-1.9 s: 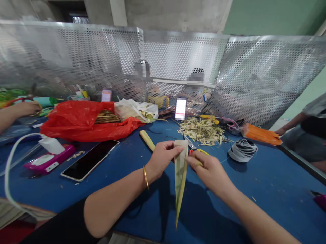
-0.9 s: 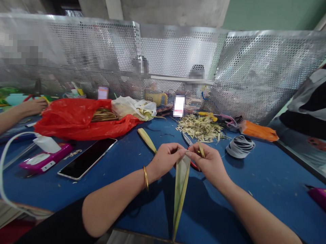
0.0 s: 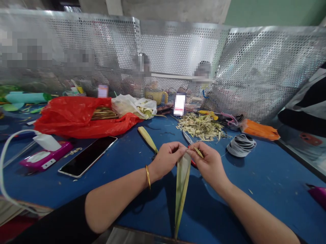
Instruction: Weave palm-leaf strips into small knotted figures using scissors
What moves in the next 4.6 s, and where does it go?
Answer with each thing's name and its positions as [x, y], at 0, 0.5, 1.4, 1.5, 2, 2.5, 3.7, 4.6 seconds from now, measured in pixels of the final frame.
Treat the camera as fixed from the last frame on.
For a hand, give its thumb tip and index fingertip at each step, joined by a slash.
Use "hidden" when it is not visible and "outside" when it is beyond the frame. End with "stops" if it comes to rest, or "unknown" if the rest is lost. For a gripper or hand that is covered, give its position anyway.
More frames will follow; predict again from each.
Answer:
pale green tapered palm leaf: [182, 186] [178, 175] [177, 176] [178, 175] [177, 176] [173, 173] [163, 140] [196, 176]
narrow palm-leaf strips: [199, 153] [203, 149] [197, 151] [198, 151] [197, 153] [189, 176] hidden [210, 143]
left hand: [190, 148]/[188, 155] [189, 147]/[187, 155] [187, 145]/[185, 154] [187, 145]/[186, 154] [186, 145]/[184, 154] [183, 143]/[178, 154] [161, 121]/[157, 134] [194, 142]/[192, 147]
right hand: [188, 150]/[190, 154] [188, 148]/[192, 152] [187, 150]/[191, 156] [188, 150]/[191, 156] [187, 151]/[192, 158] [188, 159]/[184, 160] unknown

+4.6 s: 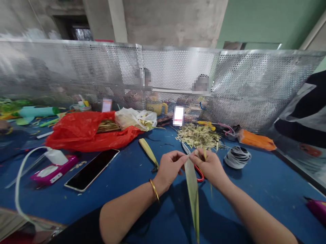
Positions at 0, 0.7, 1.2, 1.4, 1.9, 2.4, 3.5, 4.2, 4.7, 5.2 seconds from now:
pale green tapered palm leaf: [193, 190] [191, 193] [186, 191] [184, 190] [187, 185] [183, 183] [183, 176] [183, 172] [177, 156] [172, 158]
narrow palm-leaf strips: [205, 157] [204, 159] [200, 159] [197, 163] [201, 158] [199, 159] [197, 162] [195, 163] [189, 176] [227, 173]
left hand: [190, 156]/[188, 160] [189, 157]/[188, 162] [186, 154]/[184, 160] [185, 154]/[184, 160] [187, 154]/[185, 161] [183, 153]/[182, 160] [184, 153]/[181, 163] [183, 153]/[182, 161] [180, 149]/[179, 158] [175, 147]/[176, 151]
right hand: [190, 156]/[193, 162] [190, 157]/[192, 162] [186, 159]/[190, 164] [186, 160]/[189, 164] [186, 159]/[191, 164] [184, 162]/[190, 166] [185, 163]/[188, 165] [184, 163]/[188, 168] [190, 166]/[186, 167] [206, 179]/[203, 174]

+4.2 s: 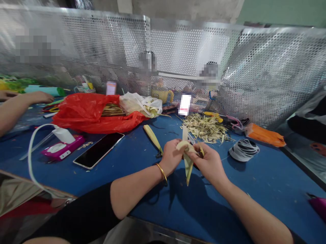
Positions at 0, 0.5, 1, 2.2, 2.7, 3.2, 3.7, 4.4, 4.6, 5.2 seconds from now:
pale green tapered palm leaf: [187, 160] [183, 144] [177, 146] [191, 162] [188, 161] [178, 168] [182, 179] [176, 167] [177, 169] [181, 164]
narrow palm-leaf strips: [201, 152] [195, 164] [243, 164] [197, 152] [193, 158] [223, 128] [229, 149] [263, 123] [236, 123] [206, 153]
left hand: [190, 142]/[188, 150] [186, 137]/[185, 146] [181, 135]/[182, 140] [193, 148]/[199, 148] [191, 141]/[192, 147] [188, 142]/[187, 147] [203, 151]/[201, 160] [184, 143]/[184, 147] [190, 146]/[188, 150] [188, 136]/[191, 143]
right hand: [190, 152]/[193, 156] [197, 155]/[192, 155] [218, 168]/[214, 163] [188, 158]/[197, 166] [186, 162]/[195, 171] [216, 131]/[216, 130] [234, 130]/[228, 134] [272, 124]/[264, 129] [239, 127]/[245, 124] [203, 144]/[203, 150]

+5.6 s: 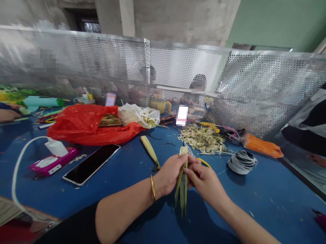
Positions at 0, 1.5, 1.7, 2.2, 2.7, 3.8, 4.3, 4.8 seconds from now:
pale green tapered palm leaf: [182, 180] [184, 192] [184, 191] [180, 187] [178, 190] [182, 189] [181, 193] [176, 193]
left hand: [190, 154]/[194, 160] [196, 160]/[205, 177] [193, 158]/[204, 177] [198, 160]/[203, 173] [195, 161]/[198, 172] [193, 155]/[194, 175] [195, 157]/[198, 181] [202, 165]/[199, 180]
right hand: [186, 168]/[191, 179] [199, 159]/[201, 164] [200, 160]/[203, 166] [200, 159]/[203, 165] [202, 158]/[199, 153] [194, 164]/[197, 164] [195, 162]/[197, 165] [197, 161]/[198, 159]

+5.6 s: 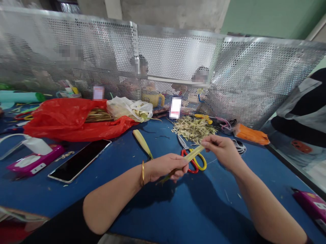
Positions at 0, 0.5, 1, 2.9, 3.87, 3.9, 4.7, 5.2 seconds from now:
pale green tapered palm leaf: [186, 160] [164, 179] hidden [166, 138] [162, 165] [162, 166] [162, 181] [162, 181]
thick folded yellow-green palm leaf: [143, 144] [143, 144] [143, 146] [167, 140] [167, 150] [168, 150] [178, 168] [179, 167]
left hand: [192, 158]/[188, 173] [188, 156]/[184, 165] [147, 138]/[136, 139] [175, 137]/[178, 146] [173, 138]/[178, 146] [173, 138]/[178, 146] [180, 148]/[180, 158] [184, 150]/[179, 161]
right hand: [201, 143]/[202, 147] [188, 150]/[186, 153] [183, 156]/[183, 159] [147, 115]/[149, 116] [156, 117]/[158, 118] [158, 117]/[159, 118] [192, 139]/[190, 140] [180, 142]/[182, 148]

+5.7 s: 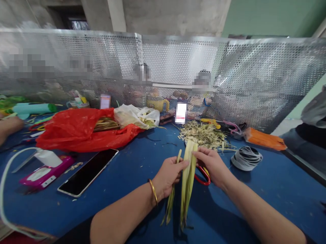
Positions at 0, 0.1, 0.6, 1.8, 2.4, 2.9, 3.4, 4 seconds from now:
pale green tapered palm leaf: [172, 192] [172, 191] [174, 188] [170, 180] [169, 179] [170, 178] [169, 178] [166, 170]
thick folded yellow-green palm leaf: [188, 178] [187, 176] [187, 172] [194, 182] [198, 183] [201, 182] [199, 181] [177, 162]
left hand: [194, 160]/[187, 166] [193, 160]/[185, 165] [189, 157]/[183, 163] [182, 148]/[180, 155] [181, 150]/[179, 156] [180, 151]/[179, 156] [177, 151]/[177, 154] [158, 139]/[163, 142]
right hand: [190, 152]/[194, 158] [190, 152]/[192, 156] [190, 155]/[190, 151] [186, 160]/[187, 157] [186, 158]/[189, 159] [187, 156]/[190, 160] [185, 155]/[189, 161] [167, 143]/[171, 148]

